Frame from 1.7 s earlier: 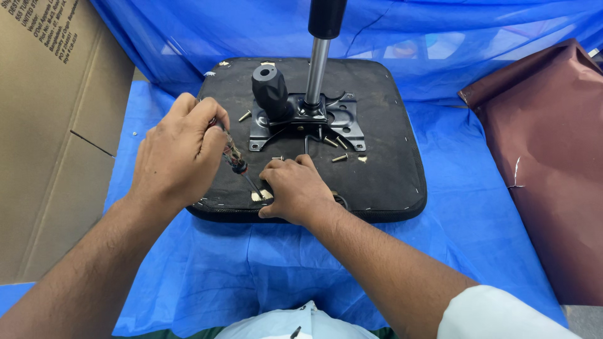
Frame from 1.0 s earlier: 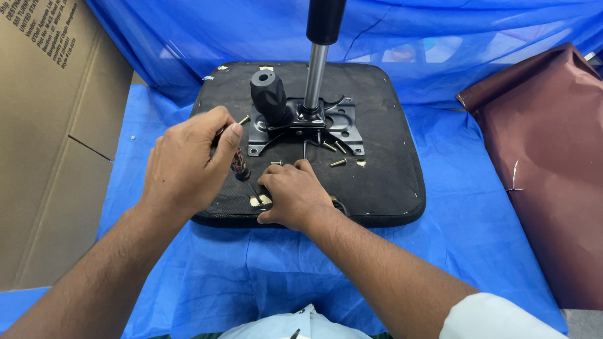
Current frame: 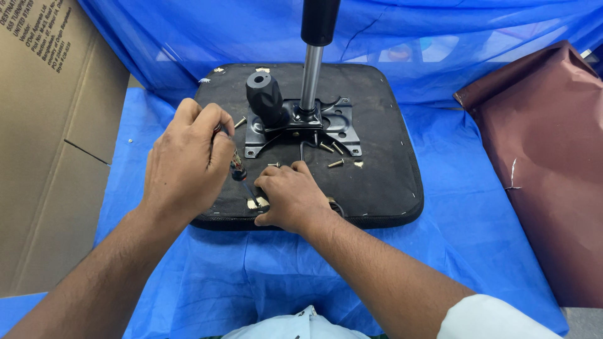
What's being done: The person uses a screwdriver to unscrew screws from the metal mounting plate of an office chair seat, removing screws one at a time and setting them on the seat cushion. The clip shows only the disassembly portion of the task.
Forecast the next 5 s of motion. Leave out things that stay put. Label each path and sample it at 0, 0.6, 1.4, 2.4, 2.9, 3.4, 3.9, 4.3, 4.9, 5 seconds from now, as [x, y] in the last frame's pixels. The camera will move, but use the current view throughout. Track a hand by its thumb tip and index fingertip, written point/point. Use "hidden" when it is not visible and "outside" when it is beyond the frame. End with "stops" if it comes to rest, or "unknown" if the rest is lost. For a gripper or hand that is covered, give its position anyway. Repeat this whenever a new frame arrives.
left hand: [226, 128]/[226, 131] [230, 129]/[223, 132] [227, 124]/[222, 131] [225, 131]/[216, 141] [222, 130]/[219, 137] [220, 128]/[220, 136] [231, 127]/[222, 139] [229, 128]/[223, 140] [227, 125]/[219, 139] [226, 125]/[224, 134]
right hand: [258, 226]/[260, 187] [259, 227]/[261, 187] [258, 226]/[260, 188] [258, 226]/[262, 187] [259, 226]/[261, 186] [259, 225]/[261, 187] [257, 225]/[259, 185] [259, 225]/[260, 187] [259, 225]/[263, 200] [259, 225]/[263, 200]

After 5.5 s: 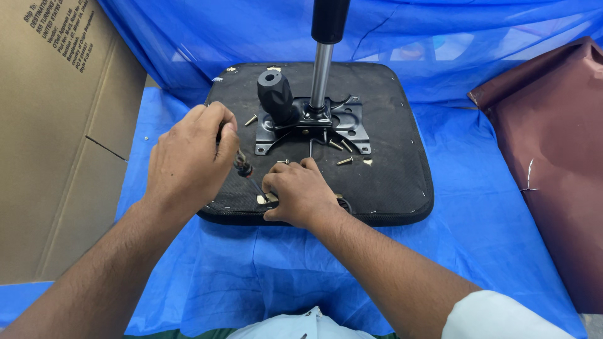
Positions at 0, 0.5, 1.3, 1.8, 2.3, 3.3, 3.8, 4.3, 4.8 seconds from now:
right hand: [267, 220]/[271, 197] [267, 220]/[271, 197] [265, 220]/[270, 196] [266, 220]/[272, 197] [266, 221]/[271, 196] [265, 218]/[270, 193] [268, 220]/[268, 185] stops

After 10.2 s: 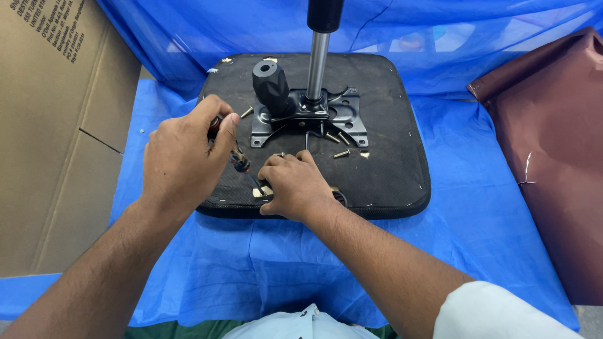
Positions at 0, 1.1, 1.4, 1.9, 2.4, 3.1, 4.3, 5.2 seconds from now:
screwdriver with red and black patterned handle: [237, 157] [233, 155] [232, 155] [234, 157] [198, 131] [231, 157] stops
short metal screw: [261, 191] [260, 192] [260, 192] [261, 193] hidden hidden hidden [272, 146]
left hand: [230, 120]/[223, 132] [222, 113]/[219, 119] [222, 117]/[220, 120] [230, 119]/[222, 119] [192, 132]/[185, 119] [233, 170]/[224, 154] [235, 172]/[224, 153] [235, 175]/[224, 153]
right hand: [264, 215]/[265, 182] [261, 214]/[262, 185] [260, 214]/[263, 185] [261, 208]/[264, 188] [262, 203]/[259, 202] [261, 204]/[269, 196] [258, 203]/[262, 197] [279, 190]/[280, 188]

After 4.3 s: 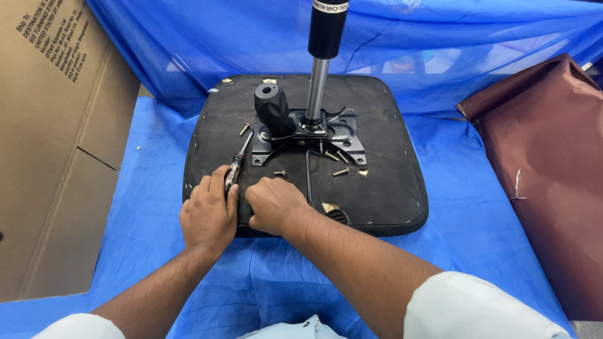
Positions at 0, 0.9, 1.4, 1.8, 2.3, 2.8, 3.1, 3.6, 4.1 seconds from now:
screwdriver with red and black patterned handle: [235, 169] [235, 168] [202, 152] [164, 163] [151, 174] stops
left hand: [237, 185]/[227, 168] [237, 189]/[227, 167] [207, 153]/[201, 144] [164, 137]/[148, 151] [149, 149]/[132, 166] [151, 150]/[134, 165] [150, 150]/[136, 165] [145, 149]/[131, 162] [144, 149]/[132, 163]
right hand: [260, 216]/[263, 210] [282, 204]/[283, 202] [396, 195]/[394, 188] [280, 185]/[276, 179] [230, 241]/[204, 211] [239, 226]/[202, 208] stops

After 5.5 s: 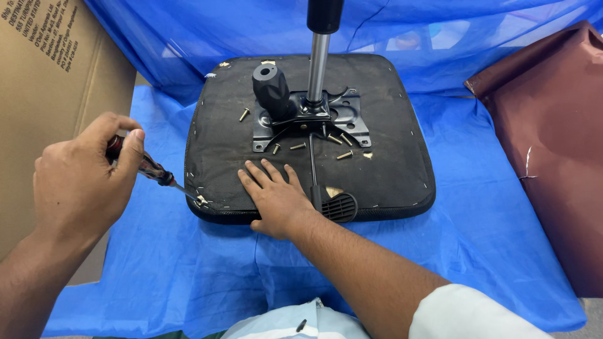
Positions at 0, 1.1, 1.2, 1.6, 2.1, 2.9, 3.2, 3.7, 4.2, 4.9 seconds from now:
screwdriver with red and black patterned handle: [149, 167] [143, 164] [144, 164] [144, 166] [145, 168] [145, 161] [143, 166] [166, 155] [166, 153] [158, 158]
left hand: [137, 135]/[132, 143] [124, 128]/[126, 145] [125, 136]/[123, 146] [122, 137]/[121, 142] [129, 138]/[123, 142] [124, 137]/[127, 135] [127, 128]/[132, 129] [146, 130]/[152, 128] [151, 128]/[165, 120] [153, 131]/[154, 127]

